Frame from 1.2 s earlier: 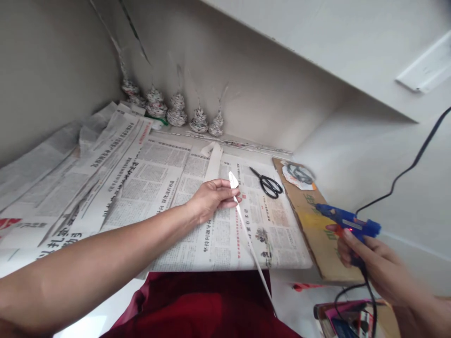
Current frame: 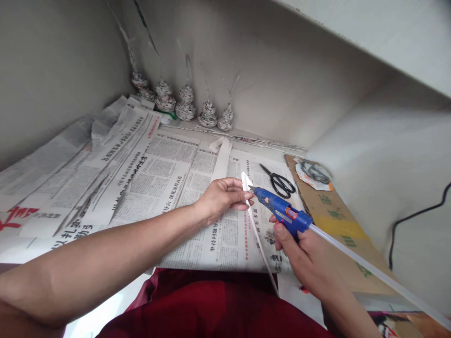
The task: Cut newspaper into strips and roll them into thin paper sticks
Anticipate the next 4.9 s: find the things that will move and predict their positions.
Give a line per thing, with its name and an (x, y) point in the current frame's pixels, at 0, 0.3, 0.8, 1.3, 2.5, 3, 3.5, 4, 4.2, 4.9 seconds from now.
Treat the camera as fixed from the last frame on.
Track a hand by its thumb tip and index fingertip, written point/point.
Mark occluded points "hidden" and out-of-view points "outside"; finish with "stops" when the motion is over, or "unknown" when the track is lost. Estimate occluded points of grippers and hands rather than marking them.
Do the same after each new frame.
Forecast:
blue hot glue gun: (284, 211) (282, 214) (276, 216) (283, 216) (283, 220) (290, 206) (291, 204) (292, 206) (290, 206) (289, 208)
right hand: (278, 225)/(272, 220) (276, 224)/(274, 219) (273, 226)/(271, 222) (279, 225)/(279, 227) (288, 227)/(281, 215) (283, 216)/(276, 218) (283, 213)/(275, 220) (283, 215)/(277, 224) (281, 217)/(278, 228) (280, 220)/(279, 234)

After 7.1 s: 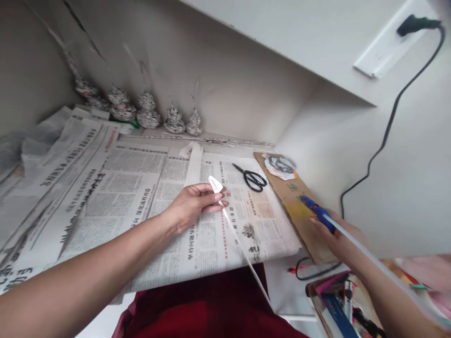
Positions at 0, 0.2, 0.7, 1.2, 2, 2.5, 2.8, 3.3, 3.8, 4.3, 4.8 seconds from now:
blue hot glue gun: (319, 214) (330, 226) (313, 198) stops
thin rolled white paper stick: (238, 242) (241, 245) (238, 241) (236, 237) (234, 230) (235, 229) (236, 230) (234, 228) stops
left hand: (224, 195)/(224, 190) (224, 198)/(225, 192) (222, 194)/(224, 190) (221, 194)/(224, 190) (222, 194)/(221, 193) (220, 190)/(222, 189) (221, 191)/(222, 189) (219, 188)/(222, 188) (218, 188)/(221, 186) (220, 190)/(227, 189) (217, 183)/(218, 186)
right hand: (312, 220)/(314, 213) (329, 234)/(328, 223) (314, 204)/(313, 195) (232, 227)/(233, 223) (229, 213)/(227, 228) (227, 214)/(223, 226) (230, 212)/(227, 230) (226, 215)/(224, 232) (224, 219)/(227, 231) (227, 213)/(222, 232) (223, 218)/(223, 228)

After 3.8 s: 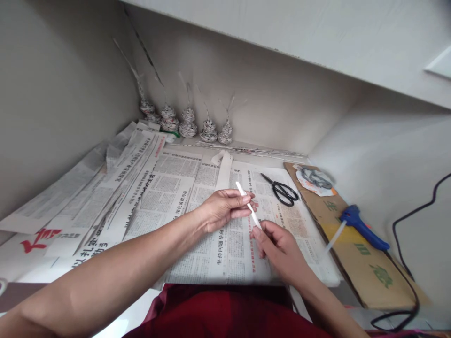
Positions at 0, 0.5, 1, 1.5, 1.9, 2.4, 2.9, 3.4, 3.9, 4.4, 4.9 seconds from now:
thin rolled white paper stick: (265, 239) (263, 241) (264, 237) (260, 241) (258, 236) (257, 233) (256, 223) (255, 228) (257, 229) (258, 228) (262, 229)
left hand: (250, 198)/(253, 196) (253, 200)/(259, 200) (249, 193)/(249, 195) (249, 191)/(253, 197) (247, 190)/(248, 193) (247, 189)/(249, 195) (239, 177)/(241, 189) (240, 180)/(241, 191) (244, 187)/(247, 199) (247, 194)/(251, 195) (246, 190)/(250, 194)
right hand: (255, 230)/(257, 243) (258, 224)/(252, 244) (253, 228)/(252, 240) (253, 219)/(246, 235) (251, 218)/(244, 232) (250, 222)/(243, 233) (257, 230)/(256, 240) (260, 228)/(256, 244) (257, 221)/(256, 239) (258, 220)/(258, 238) (258, 215)/(259, 234)

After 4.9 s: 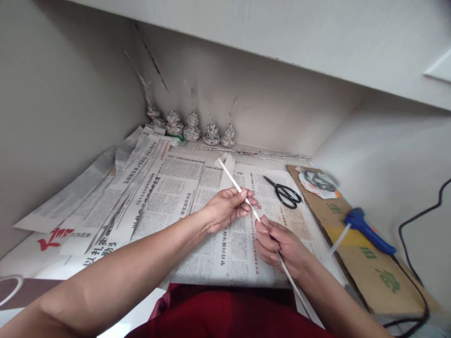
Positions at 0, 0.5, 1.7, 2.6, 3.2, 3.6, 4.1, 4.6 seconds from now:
thin rolled white paper stick: (264, 231) (264, 234) (268, 242) (269, 245) (267, 242) stops
right hand: (261, 217)/(262, 236) (259, 216)/(257, 233) (257, 215)/(260, 233) (255, 213)/(257, 230) (254, 210)/(254, 227) (253, 211)/(253, 227) (252, 211)/(251, 225) (249, 211)/(251, 222)

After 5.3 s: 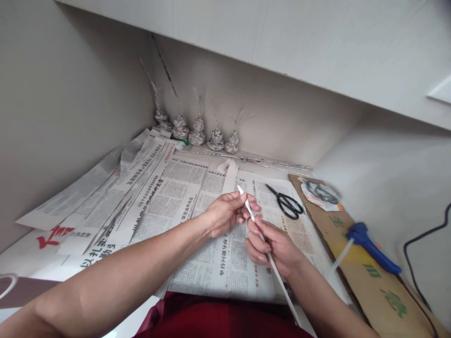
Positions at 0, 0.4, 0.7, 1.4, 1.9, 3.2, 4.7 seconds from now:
thin rolled white paper stick: (268, 255) (264, 250) (262, 248) (264, 248) (261, 254) (290, 194) hidden
white newspaper strip with red lettering: (230, 180) (230, 180) (230, 180) (230, 180) (230, 180) (229, 196) (249, 204)
left hand: (249, 194)/(254, 200) (251, 194)/(254, 200) (247, 190)/(249, 197) (251, 203)/(254, 201) (248, 199)/(250, 199) (228, 181)/(230, 178) (244, 202)/(241, 190)
right hand: (256, 214)/(256, 233) (253, 215)/(254, 234) (248, 214)/(248, 230) (246, 222)/(245, 221) (251, 221)/(246, 234) (295, 179)/(294, 186) (245, 194)/(241, 193)

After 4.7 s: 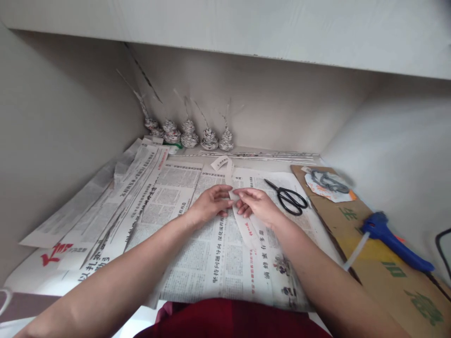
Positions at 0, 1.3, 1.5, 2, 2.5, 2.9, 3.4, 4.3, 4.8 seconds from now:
blue hot glue gun: (389, 237) (389, 237) (389, 237) (389, 237) (389, 237) (389, 237) (385, 229) (397, 247) (397, 247)
white newspaper strip with red lettering: (238, 207) (230, 217) (225, 223) (232, 228) (236, 233) (238, 236) (237, 239) (240, 249) (232, 245)
glue-stained printed paper scrap: (329, 184) (329, 184) (329, 184) (329, 184) (322, 182) (321, 179) (329, 187) stops
left hand: (236, 203)/(234, 190) (228, 188)/(218, 174) (227, 188)/(212, 175) (233, 196)/(223, 179) (238, 199)/(228, 180) (241, 203)/(233, 182) (240, 205)/(239, 189) (245, 213)/(247, 197) (241, 209)/(245, 198)
right hand: (239, 194)/(235, 193) (231, 220)/(240, 220) (232, 231)/(244, 227) (280, 176)/(276, 174) (320, 180)/(323, 179) (306, 182)/(325, 177) (401, 248)/(396, 225) (323, 231)/(311, 230) (237, 178)/(240, 184)

